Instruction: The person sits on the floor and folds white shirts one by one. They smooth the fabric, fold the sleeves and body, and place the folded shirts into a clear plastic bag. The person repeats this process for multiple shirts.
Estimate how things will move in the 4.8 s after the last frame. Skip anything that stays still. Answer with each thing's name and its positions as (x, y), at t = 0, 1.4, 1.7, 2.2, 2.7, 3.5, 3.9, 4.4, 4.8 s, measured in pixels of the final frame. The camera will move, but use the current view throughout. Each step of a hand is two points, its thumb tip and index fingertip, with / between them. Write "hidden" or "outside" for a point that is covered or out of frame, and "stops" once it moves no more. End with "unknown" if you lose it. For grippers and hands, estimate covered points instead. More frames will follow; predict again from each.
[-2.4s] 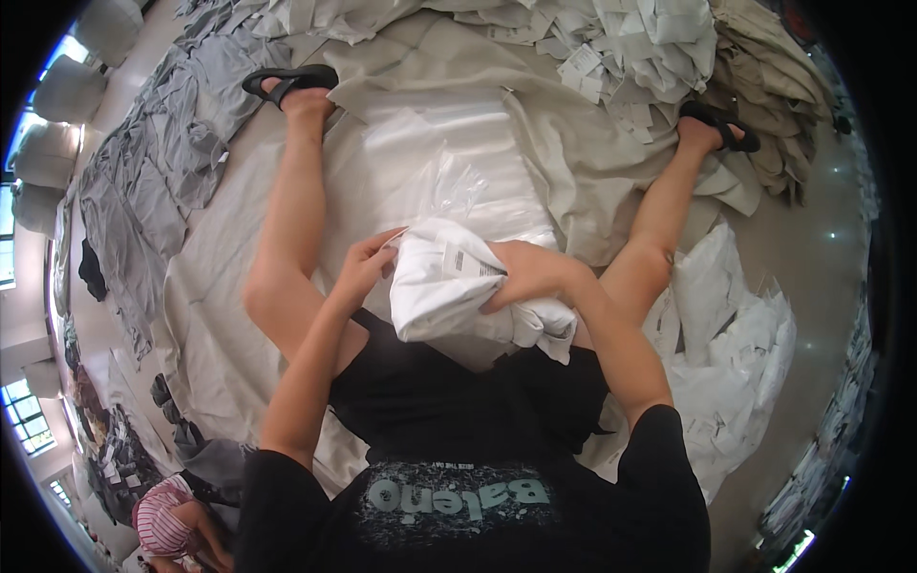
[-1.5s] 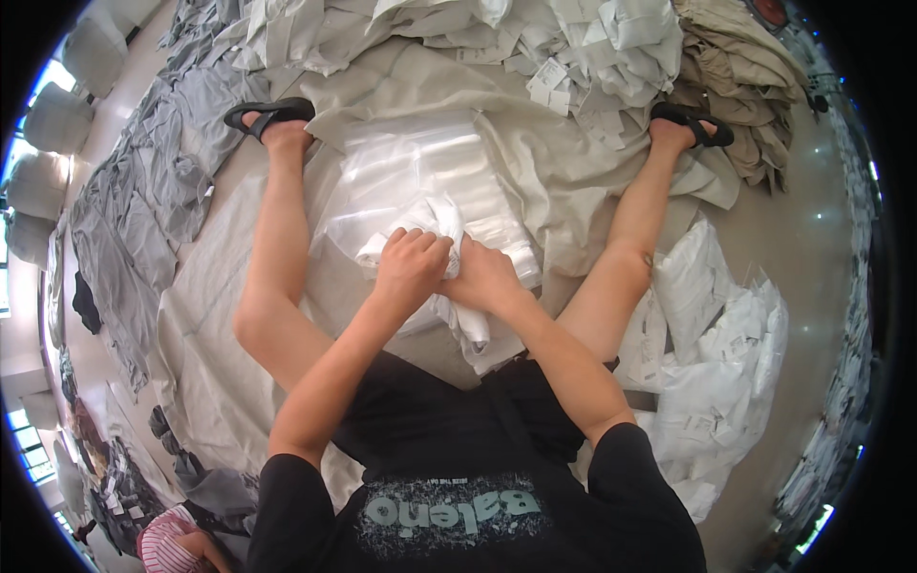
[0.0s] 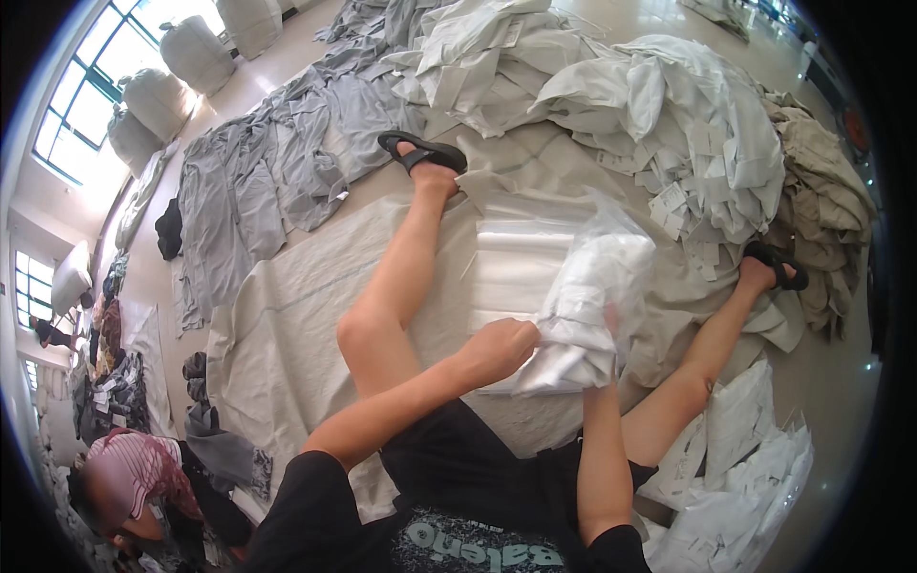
white collared shirt: (590, 304) (543, 303) (543, 316) (558, 350) (557, 336) (492, 319) (564, 324) (544, 302) (555, 310)
clear plastic zip bag: (590, 286) (546, 304) (544, 313) (557, 355) (556, 346) (483, 318) (556, 319) (543, 301) (556, 317)
left hand: (532, 343)/(531, 337) (522, 384)/(516, 370) (520, 385)/(517, 379) (496, 394)/(500, 386) (486, 368)/(499, 358) (617, 334)/(623, 325) (553, 302)/(556, 296) (487, 254)/(485, 248) (467, 392)/(460, 385)
right hand: (602, 301)/(576, 293) (518, 343)/(512, 323) (550, 302)/(581, 276) (538, 459)/(545, 438) (615, 410)/(619, 402) (630, 327)/(626, 317) (644, 311)/(641, 305) (651, 286)/(647, 283) (665, 339)/(652, 344)

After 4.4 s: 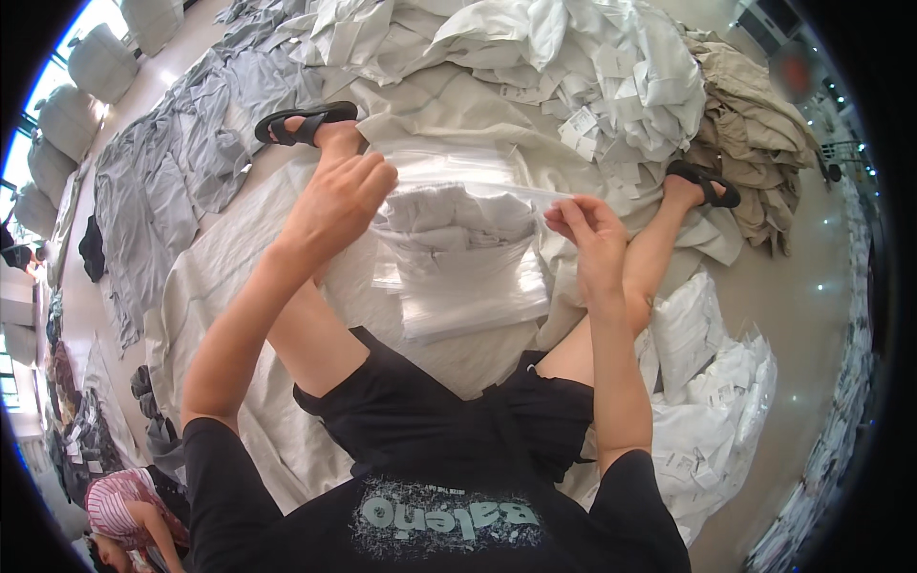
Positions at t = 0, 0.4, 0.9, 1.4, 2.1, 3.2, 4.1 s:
white collared shirt: (456, 229) (468, 236) (467, 246) (460, 219) (709, 435) hidden hidden
clear plastic zip bag: (456, 229) (470, 243) (465, 255) (455, 223) (709, 435) hidden hidden
white collared shirt: hidden hidden hidden hidden hidden (551, 121) (427, 17)
left hand: (387, 185)/(384, 179) (390, 333)/(381, 327) (432, 213)/(417, 230) (400, 187)/(404, 182) (424, 197)/(424, 204) (544, 102)/(540, 98) outside
right hand: (568, 200)/(564, 198) (591, 252)/(578, 259) (437, 230)/(447, 198) (492, 229)/(496, 222) (679, 321)/(676, 307) (627, 109)/(608, 112) (509, 70)/(503, 67)

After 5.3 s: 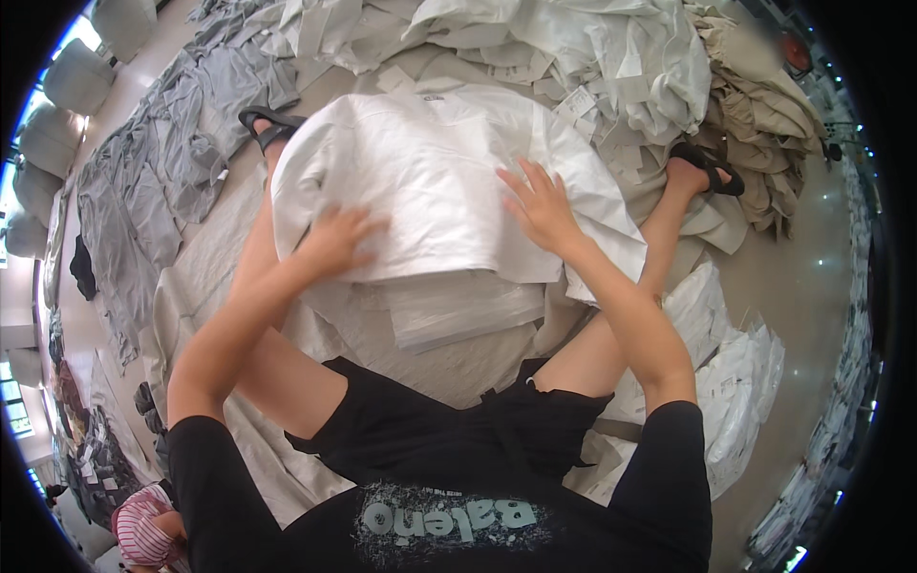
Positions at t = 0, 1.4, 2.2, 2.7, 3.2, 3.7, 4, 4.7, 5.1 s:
white collared shirt: (437, 186) (498, 183) (498, 198) (494, 210) (482, 196) (428, 217) (426, 219) (430, 223) (420, 225)
left hand: (369, 254)/(384, 219) (444, 160)/(443, 152) (394, 116)/(408, 136) (403, 138)/(392, 118) (452, 198)/(441, 171) (361, 214)/(365, 231) (369, 237)/(375, 234) (450, 319)/(442, 317) (430, 296)/(415, 290)
right hand: (509, 204)/(506, 172) (551, 197)/(518, 193) (476, 259)/(462, 249) (468, 310)/(473, 319) (608, 189)/(605, 189) (481, 207)/(474, 189) (458, 208)/(462, 178) (501, 163)/(515, 157) (418, 196)/(445, 169)

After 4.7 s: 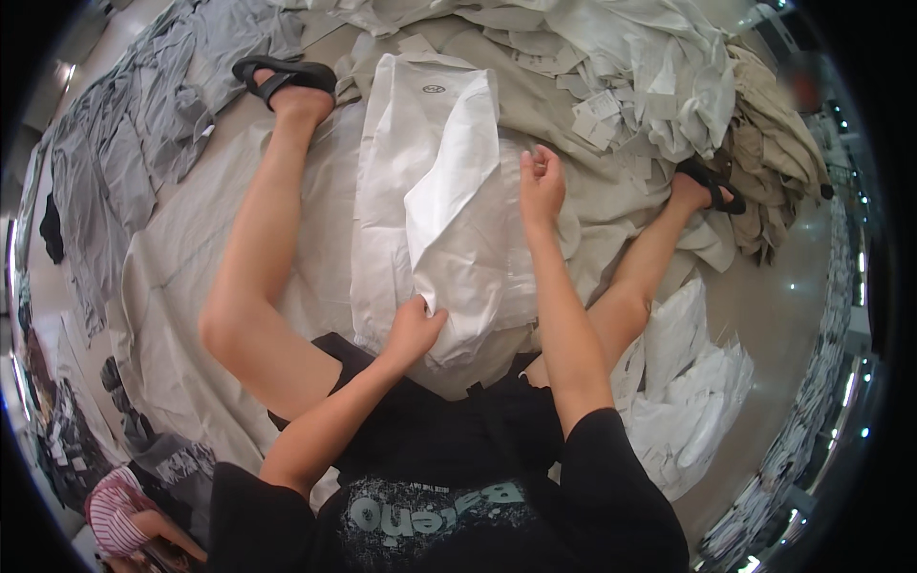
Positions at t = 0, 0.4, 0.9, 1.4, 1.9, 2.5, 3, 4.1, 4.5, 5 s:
white collared shirt: (430, 208) (419, 209) (413, 201) (414, 200) (422, 181) (417, 249) (393, 244) (408, 253) (424, 253) (431, 261)
left hand: (444, 311)/(434, 307) (426, 286)/(408, 278) (400, 272)/(386, 249) (408, 254)/(411, 226) (434, 219)/(432, 184) (388, 228)/(392, 209) (343, 207)/(333, 210) (342, 217)/(348, 236) (391, 256)/(370, 242) (404, 274)/(394, 258)
right hand: (515, 155)/(528, 150) (419, 178)/(450, 151) (425, 148)/(445, 122) (467, 124)/(485, 105) (480, 69)/(477, 68) (504, 310)/(482, 303) (425, 244)/(441, 205) (434, 246)/(454, 220) (465, 256)/(481, 241) (472, 259)/(487, 243)

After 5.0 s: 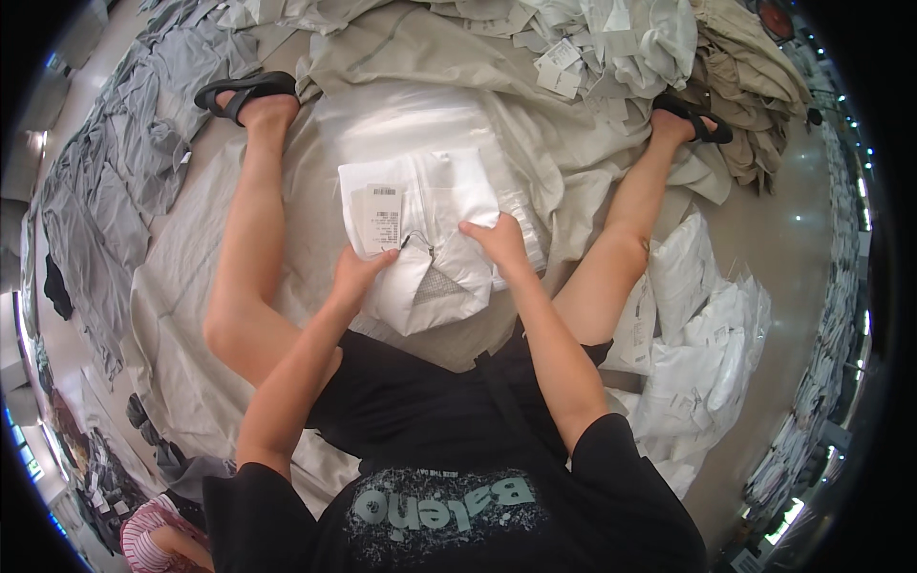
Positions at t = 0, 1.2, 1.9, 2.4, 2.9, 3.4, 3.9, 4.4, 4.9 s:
white collared shirt: (423, 236) (474, 205) (563, 223) (519, 227) (515, 235) (510, 245) (480, 257) (472, 244) (480, 248)
clear plastic zip bag: hidden (406, 210) (427, 189) (382, 202) (403, 203) (400, 231) (389, 219) (371, 207) (374, 197)
left hand: (396, 253)/(386, 239) (416, 292)/(412, 282) (452, 243)/(449, 245) (448, 236)/(447, 235) (466, 257)/(460, 254) (458, 270)/(456, 274) (435, 278)/(443, 275) (424, 278)/(429, 278) (396, 282)/(403, 282)
right hand: (462, 227)/(477, 210) (476, 226)/(484, 193) (563, 248)/(585, 228) (540, 240)/(513, 234) (531, 255)/(510, 233) (518, 266)/(504, 250) (483, 274)/(464, 252) (486, 265)/(470, 237) (491, 275)/(481, 232)

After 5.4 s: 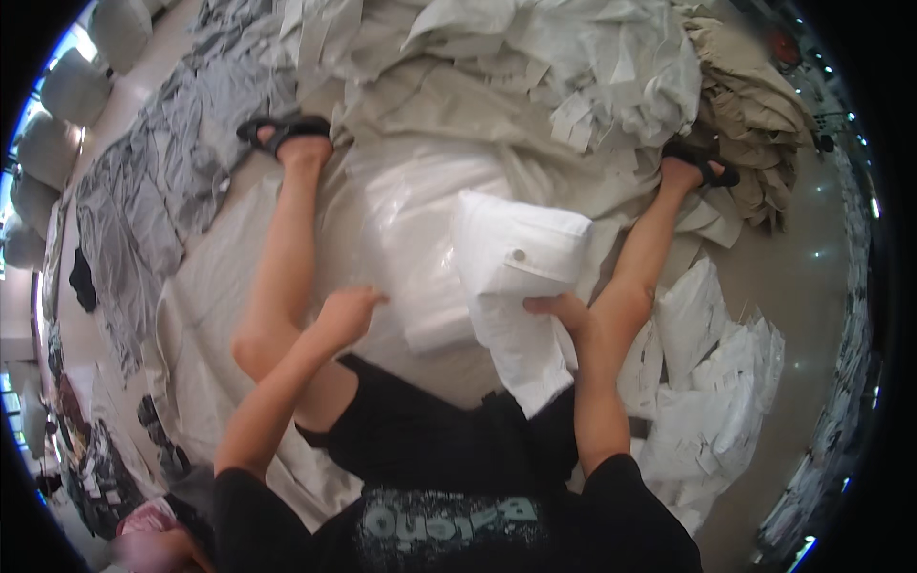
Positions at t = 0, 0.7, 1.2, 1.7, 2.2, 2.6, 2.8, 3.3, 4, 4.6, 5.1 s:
white collared shirt: (519, 279) (463, 332) (459, 298) (452, 288) (444, 284) (431, 271) (428, 272) (438, 250) (454, 247) stops
clear plastic zip bag: (401, 236) (413, 242) (391, 228) (403, 208) (402, 205) (400, 202) (409, 199) (416, 197) (442, 224) (438, 228) (443, 235)
left hand: (373, 304)/(380, 297) (418, 308)/(417, 307) (389, 283)/(398, 271) (397, 279)/(404, 262) (409, 264)/(422, 248) (417, 261)/(420, 259) (394, 240)/(393, 231) (382, 257)/(382, 247) (432, 322)/(427, 311) (425, 303)/(419, 298) (460, 320)/(447, 315)
right hand: (522, 307)/(518, 274) (504, 363)/(480, 331) (479, 314)/(466, 278) (471, 310)/(470, 260) (454, 295)/(465, 260) (440, 276)/(468, 231) (435, 275)/(458, 236) (445, 267)/(456, 237) (460, 252)/(494, 208) (472, 264)/(489, 229) (487, 281)/(479, 248)

